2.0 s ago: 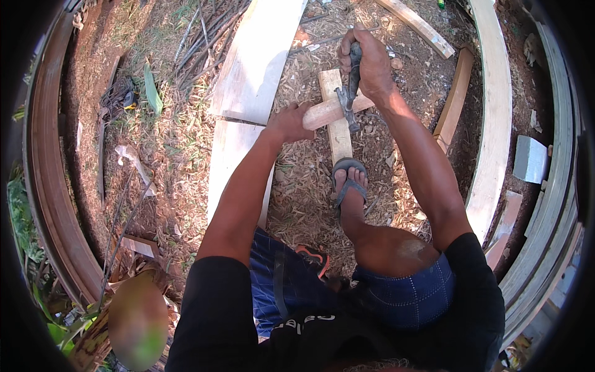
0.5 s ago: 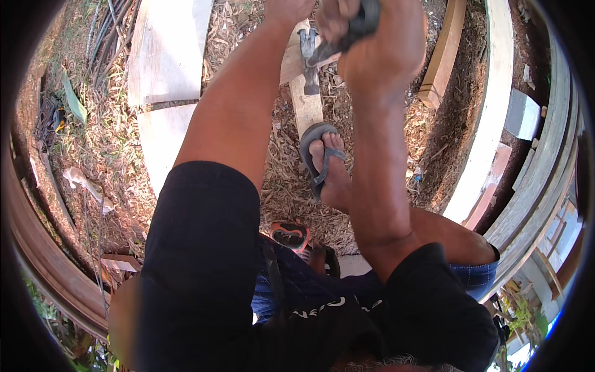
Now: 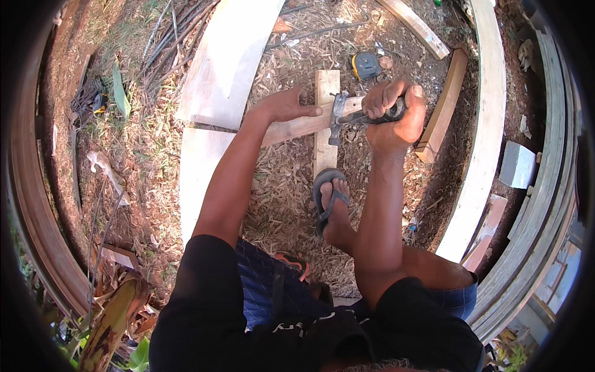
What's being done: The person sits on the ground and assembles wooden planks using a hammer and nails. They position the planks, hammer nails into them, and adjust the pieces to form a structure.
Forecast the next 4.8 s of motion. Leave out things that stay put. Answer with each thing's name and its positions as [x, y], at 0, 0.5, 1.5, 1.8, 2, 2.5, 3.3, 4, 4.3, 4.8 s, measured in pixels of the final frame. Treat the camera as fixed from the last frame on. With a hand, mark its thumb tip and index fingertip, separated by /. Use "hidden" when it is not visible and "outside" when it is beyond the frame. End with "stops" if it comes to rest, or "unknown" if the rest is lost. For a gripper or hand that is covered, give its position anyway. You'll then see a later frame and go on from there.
claw hammer with dark grip: [361, 115] [359, 69] [354, 87] [368, 104] [353, 83] [366, 97] [351, 146] [479, 180] hidden hidden
short pinkish wood block: [309, 124] [309, 117] [338, 109] [338, 109] [338, 109] [338, 109] [331, 162] [256, 185] [202, 225] [243, 191]
left hand: [320, 114]/[307, 95] [307, 122]/[309, 102] [343, 67]/[337, 50] [349, 68]/[349, 51] [335, 58]/[334, 40] [338, 65]/[334, 44] [335, 120]/[316, 88] [248, 206]/[286, 192] [197, 258]/[233, 237] [201, 241]/[249, 218]
right hand: [422, 82]/[395, 98] outside/[357, 3] [381, 9]/[358, 27] [407, 42]/[377, 56] [387, 11]/[371, 27] [411, 36]/[386, 56] [359, 128]/[353, 145] [518, 89]/[502, 119] [401, 121]/[408, 130] [271, 117]/[246, 66]

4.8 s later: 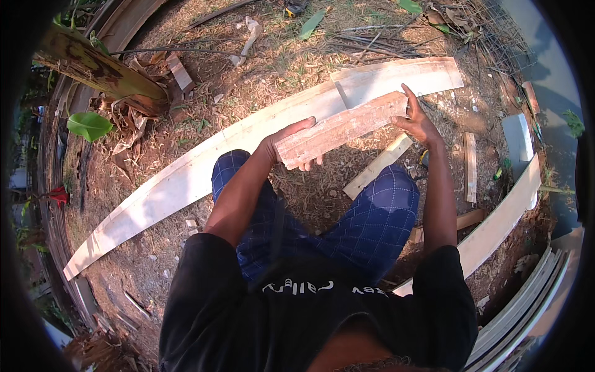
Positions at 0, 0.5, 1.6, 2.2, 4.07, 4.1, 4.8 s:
short pinkish wood block: [342, 128] [347, 129] [343, 148] [333, 142] [323, 141] [318, 143] [327, 138]
long tapered plywood board: [203, 166] [203, 166] [203, 166] [226, 151] [231, 145] [226, 150] [242, 143]
left hand: [307, 114]/[330, 141] [297, 135]/[299, 121] [295, 153]/[294, 153] [292, 165]/[284, 160] [274, 164]/[272, 165] [272, 165]/[271, 165] [294, 153]/[291, 152]
right hand: [392, 118]/[399, 94] [389, 128]/[392, 114] [382, 149]/[386, 130] [369, 140]/[374, 126] [352, 130]/[353, 120] [349, 130]/[350, 120] [347, 131]/[350, 119]

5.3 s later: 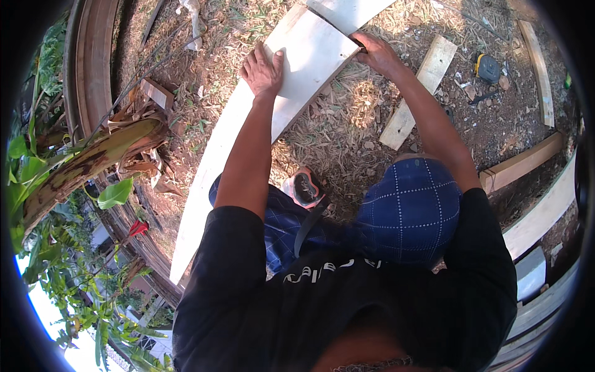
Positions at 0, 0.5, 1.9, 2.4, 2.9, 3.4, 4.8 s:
short pinkish wood block: [316, 97] [357, 46] [487, 129] [483, 135] [483, 135] [458, 133] [366, 93]
short yellowish wood block with nail holes: [419, 93] [419, 93] [423, 90] [405, 101] [393, 104] stops
long tapered plywood board: [231, 135] [242, 117] [241, 132] [241, 132] [241, 132] [241, 132] [233, 136]
left hand: [282, 52]/[256, 44] [285, 55]/[260, 46] [409, 151]/[390, 113] [370, 143]/[369, 102] [311, 114]/[301, 90] [328, 124]/[325, 98] [273, 119]/[281, 109]
right hand: [353, 56]/[349, 37] [357, 63]/[351, 45] [537, 98]/[528, 96] [436, 92]/[418, 61] [451, 105]/[451, 72] [471, 129]/[477, 106] [378, 101]/[357, 76]

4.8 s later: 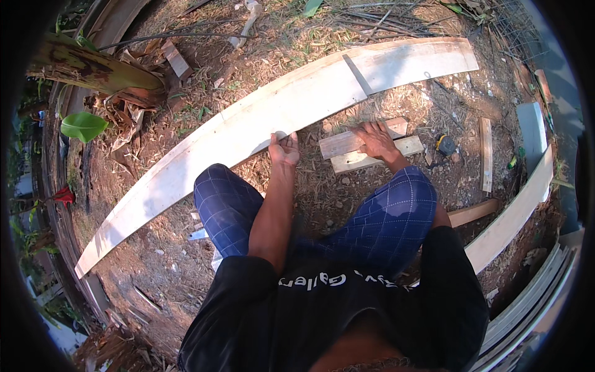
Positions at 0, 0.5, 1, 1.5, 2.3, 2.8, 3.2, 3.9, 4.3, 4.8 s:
short pinkish wood block: [361, 139] [356, 134] [350, 132] [366, 124] [366, 124] [359, 125] [367, 127] [373, 133] [376, 136] [371, 139]
long tapered plywood board: [232, 133] [235, 134] [225, 136] [242, 125] [237, 124] [220, 138] [208, 142] [202, 172] [236, 161] [240, 156]
left hand: [269, 135]/[279, 131] [268, 136]/[280, 130] [242, 153]/[255, 150] [234, 150]/[251, 144] [234, 147]/[249, 145] [250, 141]/[261, 141] [269, 125]/[275, 129] [274, 161]/[277, 160] [269, 162]/[278, 167] [269, 161]/[277, 162]
right hand: [360, 151]/[351, 127] [365, 142]/[362, 120] [363, 141]/[358, 120] [408, 155]/[417, 144] [407, 150]/[413, 140] [384, 135]/[383, 112] [397, 130]/[394, 108] [375, 113]/[378, 115] [371, 111]/[373, 110] [390, 138]/[388, 119]

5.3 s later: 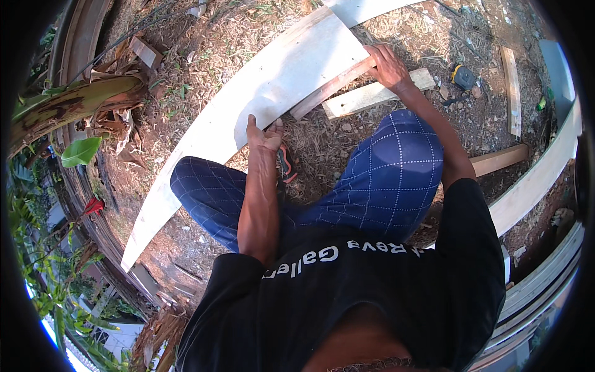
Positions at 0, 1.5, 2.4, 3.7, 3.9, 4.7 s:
short pinkish wood block: [333, 86] [344, 69] [363, 54] [368, 55] [368, 56] [365, 61]
long tapered plywood board: [228, 116] [219, 116] [223, 112] [221, 122] [228, 116] [251, 89]
left hand: [248, 117]/[262, 113] [230, 131]/[247, 125] [233, 133]/[248, 127] [242, 126]/[254, 129] [254, 122]/[241, 147] [321, 30]/[302, 17]
right hand: [370, 70]/[366, 45] [354, 63]/[355, 40] [357, 64]/[356, 43] [363, 62]/[359, 46] [362, 62]/[358, 47] [361, 71]/[355, 58]

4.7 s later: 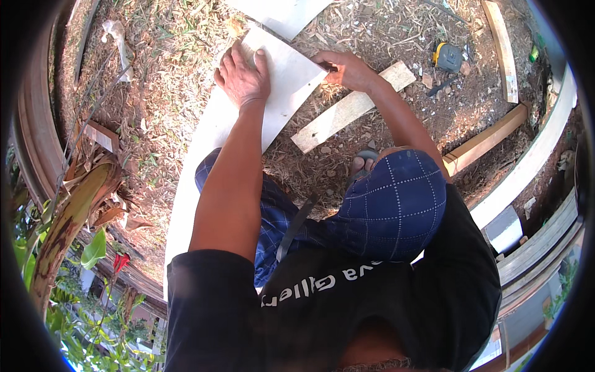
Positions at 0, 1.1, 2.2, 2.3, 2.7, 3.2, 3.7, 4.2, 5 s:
claw hammer with dark grip: hidden [413, 146] [413, 146] [413, 146] [413, 146] [413, 146] [413, 146] [413, 146] [381, 190]
short pinkish wood block: [325, 66] [297, 114] stops
short yellowish wood block with nail holes: [351, 108] [351, 108] [351, 108] [351, 108] [351, 108] [351, 108] [351, 108] [351, 108] [375, 66]
long tapered plywood board: [216, 135] [253, 138] [256, 117] stops
small metal nails: hidden hidden hidden hidden hidden [329, 297] [327, 266] [322, 199] [319, 103]
left hand: [261, 51]/[234, 42] [258, 64]/[232, 57] [256, 59]/[230, 48] [262, 54]/[237, 42] [262, 44]/[242, 36] [250, 36]/[227, 24] [320, 185]/[337, 178] [313, 195]/[311, 186] [369, 84]/[358, 62]
right hand: [324, 80]/[313, 66] [310, 66]/[305, 64] [369, 54]/[362, 53] [411, 94]/[408, 92] [382, 200]/[388, 188] [328, 300]/[330, 301] [348, 272]/[351, 269] [335, 207]/[340, 200] [375, 185]/[382, 178]

